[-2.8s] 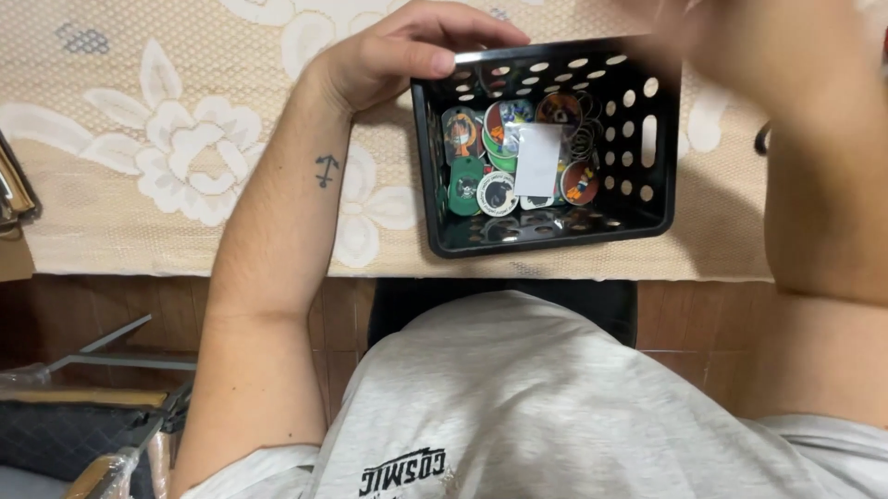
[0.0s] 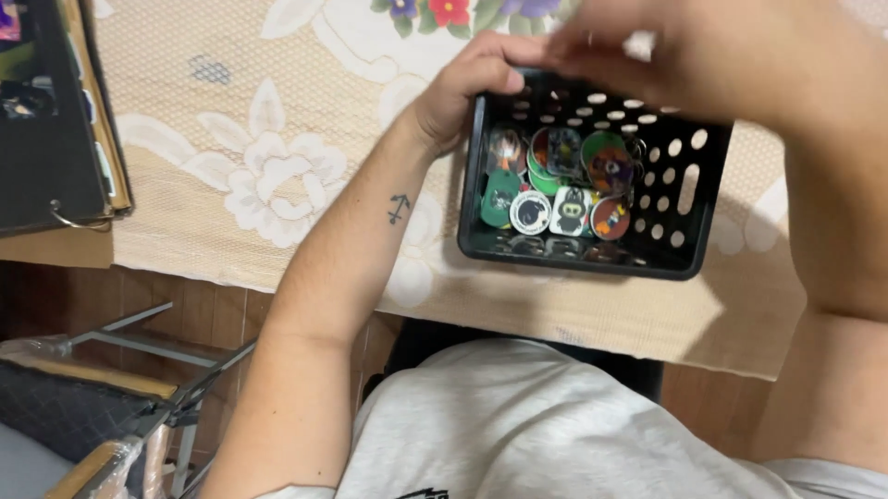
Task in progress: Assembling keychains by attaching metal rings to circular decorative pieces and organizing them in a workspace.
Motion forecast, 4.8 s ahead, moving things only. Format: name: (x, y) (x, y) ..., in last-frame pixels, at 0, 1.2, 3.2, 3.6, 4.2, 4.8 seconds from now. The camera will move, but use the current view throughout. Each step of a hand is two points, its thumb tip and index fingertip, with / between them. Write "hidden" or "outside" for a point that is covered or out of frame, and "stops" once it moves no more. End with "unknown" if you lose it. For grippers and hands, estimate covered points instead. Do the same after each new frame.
black perforated plastic basket: (594, 169) (602, 183) hidden (591, 119) stops
blue rectangular keychain tag: (565, 150) (623, 122) hidden (464, 22) (632, 158) (645, 176)
metal key ring: hidden hidden (701, 172) (707, 153) (698, 169) (675, 162)
right hand: (564, 79)/(555, 69) (632, 135)/(655, 119) (684, 178)/(693, 194) (711, 173)/(693, 167) (719, 172)/(695, 184) (693, 170)/(674, 167)

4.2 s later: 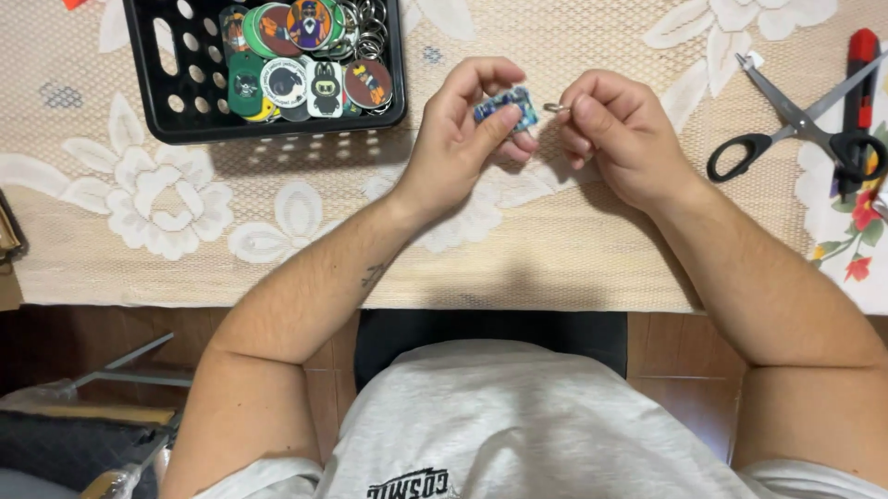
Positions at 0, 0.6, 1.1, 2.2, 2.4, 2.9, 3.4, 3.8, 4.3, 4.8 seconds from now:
blue rectangular keychain tag: (505, 109) (514, 123) (505, 129) (519, 123) (520, 124) (510, 133) (533, 155) (534, 151) (536, 147) (537, 143)
metal key ring: (555, 107) (539, 104) (538, 125) (545, 112) (546, 117) (538, 129) (540, 137) (546, 139) (550, 138) (554, 138)
left hand: (524, 115)/(516, 68) (524, 122)/(528, 104) (541, 130)/(540, 126) (531, 127)/(528, 118) (528, 125)/(529, 121) (525, 140)/(520, 131) (525, 159)/(511, 161) (530, 152)/(537, 150) (542, 154)/(544, 149) (546, 159)/(551, 146)
right hand: (573, 106)/(560, 124) (556, 110)/(543, 110) (523, 146)/(536, 138) (554, 110)/(555, 110) (555, 114)/(553, 114) (546, 124)/(546, 126) (546, 128)/(544, 130) (545, 131)/(547, 141) (541, 129)/(542, 144) (543, 131)/(539, 132)

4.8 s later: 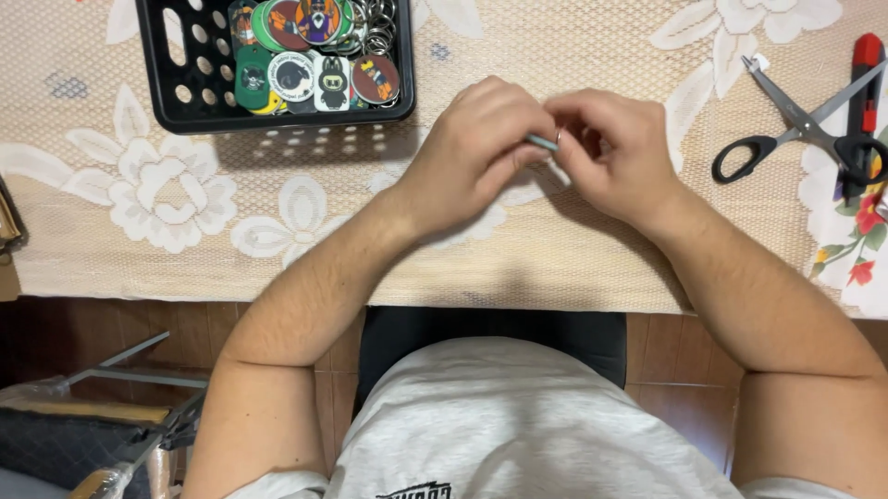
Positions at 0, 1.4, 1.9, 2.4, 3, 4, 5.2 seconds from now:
blue rectangular keychain tag: (541, 141) (576, 127) (571, 128) (595, 116) (627, 131) (625, 115) (643, 84)
metal key ring: (558, 137) (561, 97) (555, 96) (592, 76) hidden hidden hidden
small clear plastic bag: hidden hidden hidden hidden (535, 109) (551, 129) (553, 142)
right hand: (546, 131)/(542, 132) (564, 90)/(559, 98) (557, 92)/(554, 98) (584, 74)/(568, 75) (656, 65)/(588, 51) (569, 104)/(572, 98) (627, 68)/(656, 52)

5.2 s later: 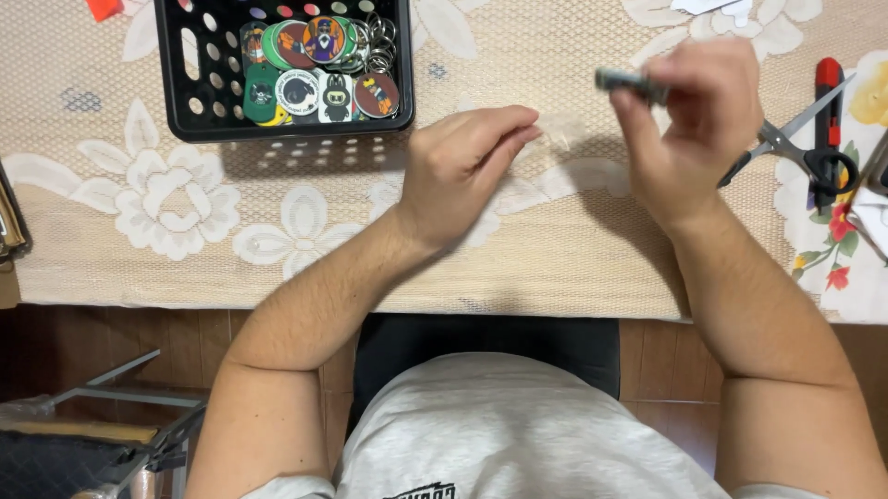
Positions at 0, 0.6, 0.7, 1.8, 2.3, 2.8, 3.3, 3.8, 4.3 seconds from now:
blue rectangular keychain tag: (629, 86) (561, 141) (564, 145) (540, 144) (552, 146) (560, 143) (559, 93) (506, 10) (494, 2)
metal key ring: hidden hidden hidden (564, 148) (565, 131) (566, 115) (562, 66) hidden hidden
small clear plastic bag: (547, 139) (539, 145) (544, 148) (539, 155) (553, 150) (557, 133) (560, 87) (507, 13) (494, 7)
orange and purple round tag: (323, 39) (323, 39) (323, 39) (323, 39) (323, 39) (323, 39) (330, 42) (329, 21) outside
left hand: (534, 135)/(533, 120) (539, 143)/(542, 128) (539, 145)/(547, 129) (548, 149)/(557, 125) (551, 146)/(563, 125) (501, 116)/(505, 62) (333, 72)/(322, 40) (334, 80)/(326, 48) (357, 10)/(347, 21)
right hand: (614, 72)/(640, 57) (572, 143)/(588, 138) (571, 142)/(588, 135) (550, 174)/(566, 146) (562, 145)/(576, 116) (571, 110)/(575, 102) (586, 64)/(586, 65) outside (486, 9)/outside

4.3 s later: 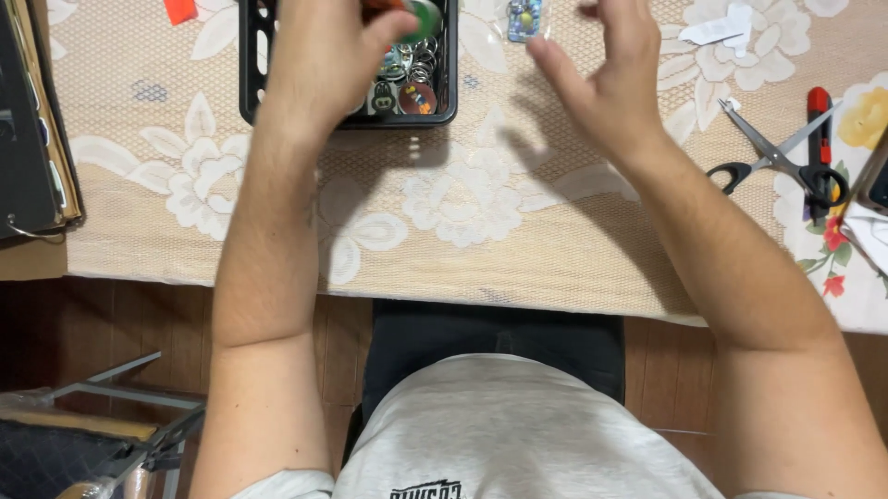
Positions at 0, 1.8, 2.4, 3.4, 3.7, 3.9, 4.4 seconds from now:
orange and purple round tag: (388, 7) (537, 150) (537, 150) (537, 150) (528, 149) (540, 135) (559, 110)
green round tag: (420, 19) (587, 103) (589, 96) stops
right hand: (530, 21)/outside (593, 89)/(597, 79) (574, 107)/(579, 99) (582, 98)/(587, 92) (581, 97)/(586, 90) (589, 90)/(597, 87) (576, 103)/(580, 99)

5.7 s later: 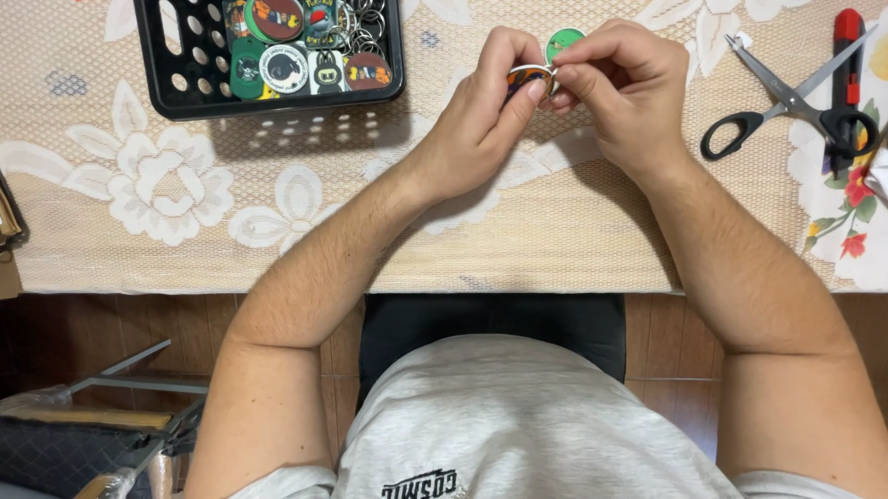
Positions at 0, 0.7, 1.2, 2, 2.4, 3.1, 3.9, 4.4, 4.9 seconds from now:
orange and purple round tag: (527, 80) (518, 92) (511, 103) (504, 102) (539, 92) (530, 83) (513, 79) (524, 87) (510, 69)
metal key ring: (552, 80) (545, 92) (536, 102) (528, 110) (552, 89) (552, 89) (539, 88) (551, 80) (484, 56)
left hand: (541, 79)/(542, 74) (536, 98)/(532, 84) (523, 116)/(507, 94) (524, 105)/(505, 97) (538, 104)/(538, 100) (552, 89)/(550, 92) (537, 74)/(527, 65) (551, 100)/(545, 88) (532, 62)/(524, 56)
right hand: (555, 64)/(561, 61) (554, 70)/(556, 73) (547, 87)/(546, 85) (532, 93)/(538, 101) (559, 81)/(559, 91) (550, 74)/(551, 72) (541, 74)/(546, 79) (555, 75)/(558, 75) (561, 36)/(568, 47)

